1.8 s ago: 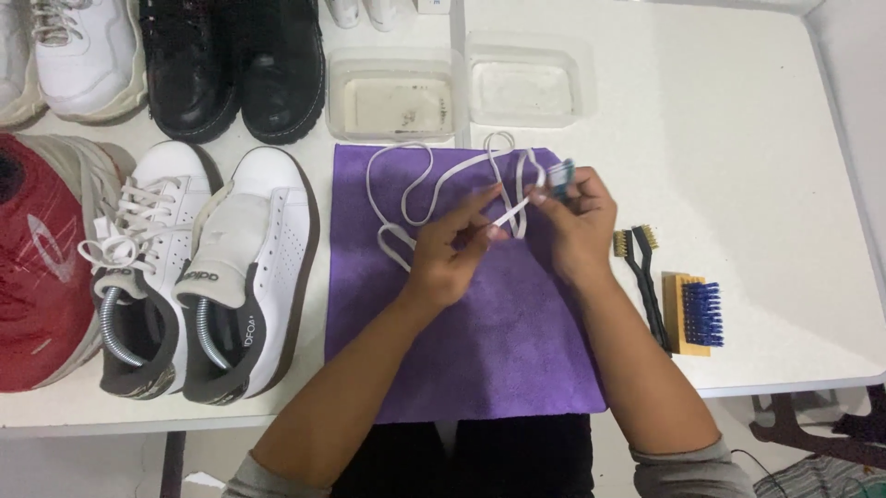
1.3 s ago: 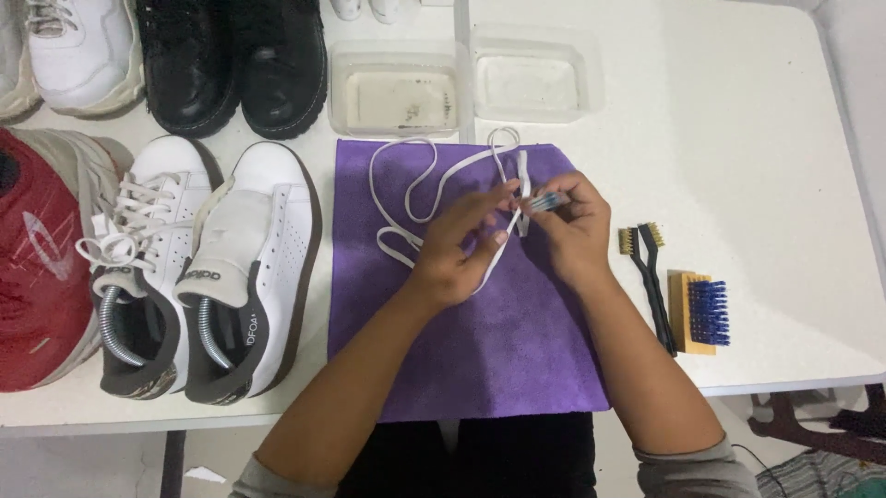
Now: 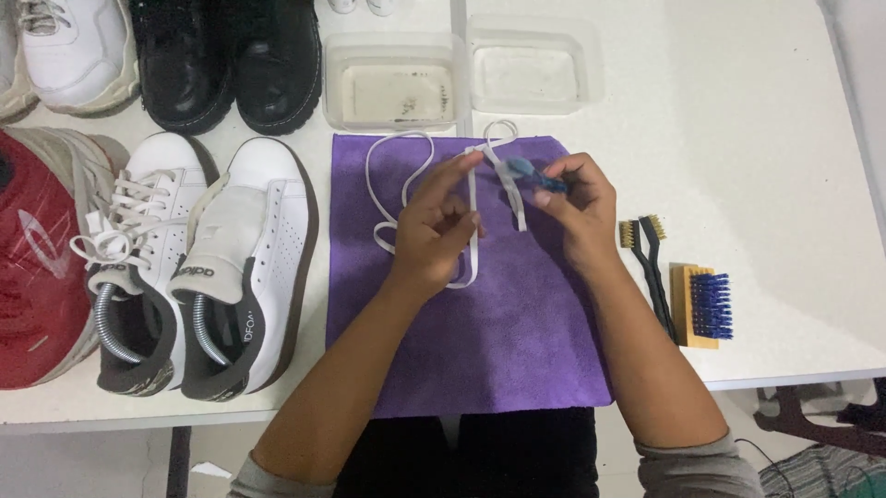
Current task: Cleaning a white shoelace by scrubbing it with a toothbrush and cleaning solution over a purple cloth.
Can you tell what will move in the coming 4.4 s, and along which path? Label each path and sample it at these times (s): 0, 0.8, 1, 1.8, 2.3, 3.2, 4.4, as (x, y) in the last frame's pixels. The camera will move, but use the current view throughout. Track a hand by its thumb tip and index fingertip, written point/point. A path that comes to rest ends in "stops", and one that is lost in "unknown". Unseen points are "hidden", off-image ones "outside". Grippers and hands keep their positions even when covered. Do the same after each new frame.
blue toothbrush: (540, 178) (516, 193) (534, 178) (513, 202) (520, 192) (524, 189) (506, 198)
right hand: (536, 192)/(549, 178) (522, 194)/(546, 180) (544, 180)/(567, 169) (521, 202)/(540, 187) (531, 192)/(544, 180) (533, 186)/(547, 178) (518, 195)/(535, 184)

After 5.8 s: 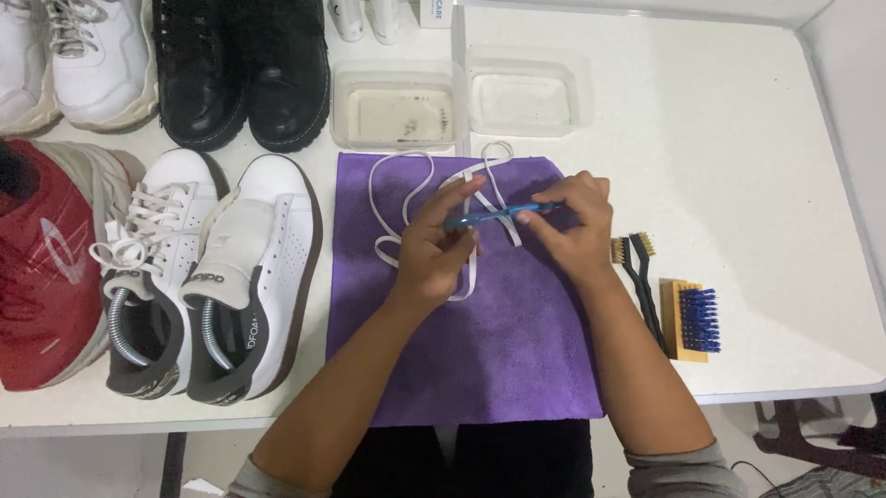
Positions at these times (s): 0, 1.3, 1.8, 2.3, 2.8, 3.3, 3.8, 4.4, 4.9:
blue toothbrush: (505, 212) (524, 197) (509, 203) (500, 211) (508, 202) (519, 196) (509, 202) (524, 198) (510, 203)
right hand: (514, 209)/(534, 199) (529, 201)/(551, 188) (518, 203)/(538, 194) (508, 211)/(530, 200) (523, 200)/(543, 191) (530, 197)/(552, 190) (522, 201)/(541, 196) (532, 199)/(551, 190) (522, 203)/(540, 193)

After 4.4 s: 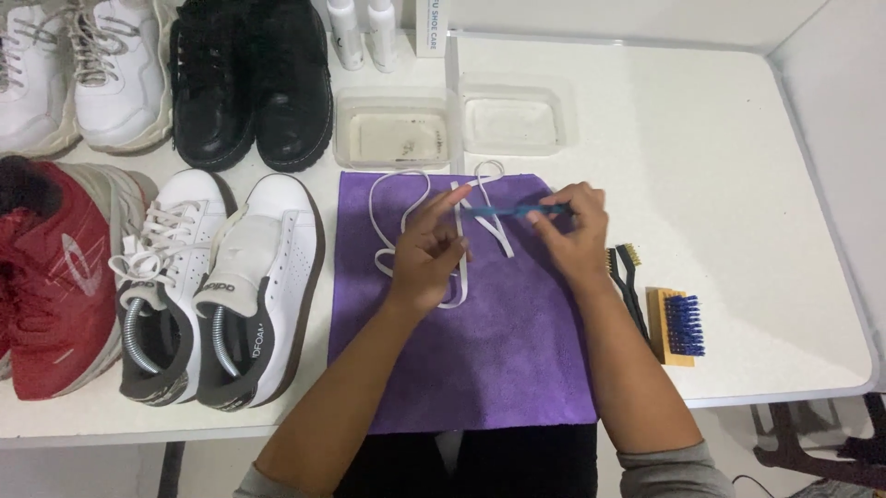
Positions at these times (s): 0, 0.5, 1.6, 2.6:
blue toothbrush: (516, 210) (504, 214) (501, 214) (488, 222)
right hand: (524, 210)/(542, 203) (514, 214)/(532, 205) (518, 214)/(524, 205) (509, 222)/(513, 214)

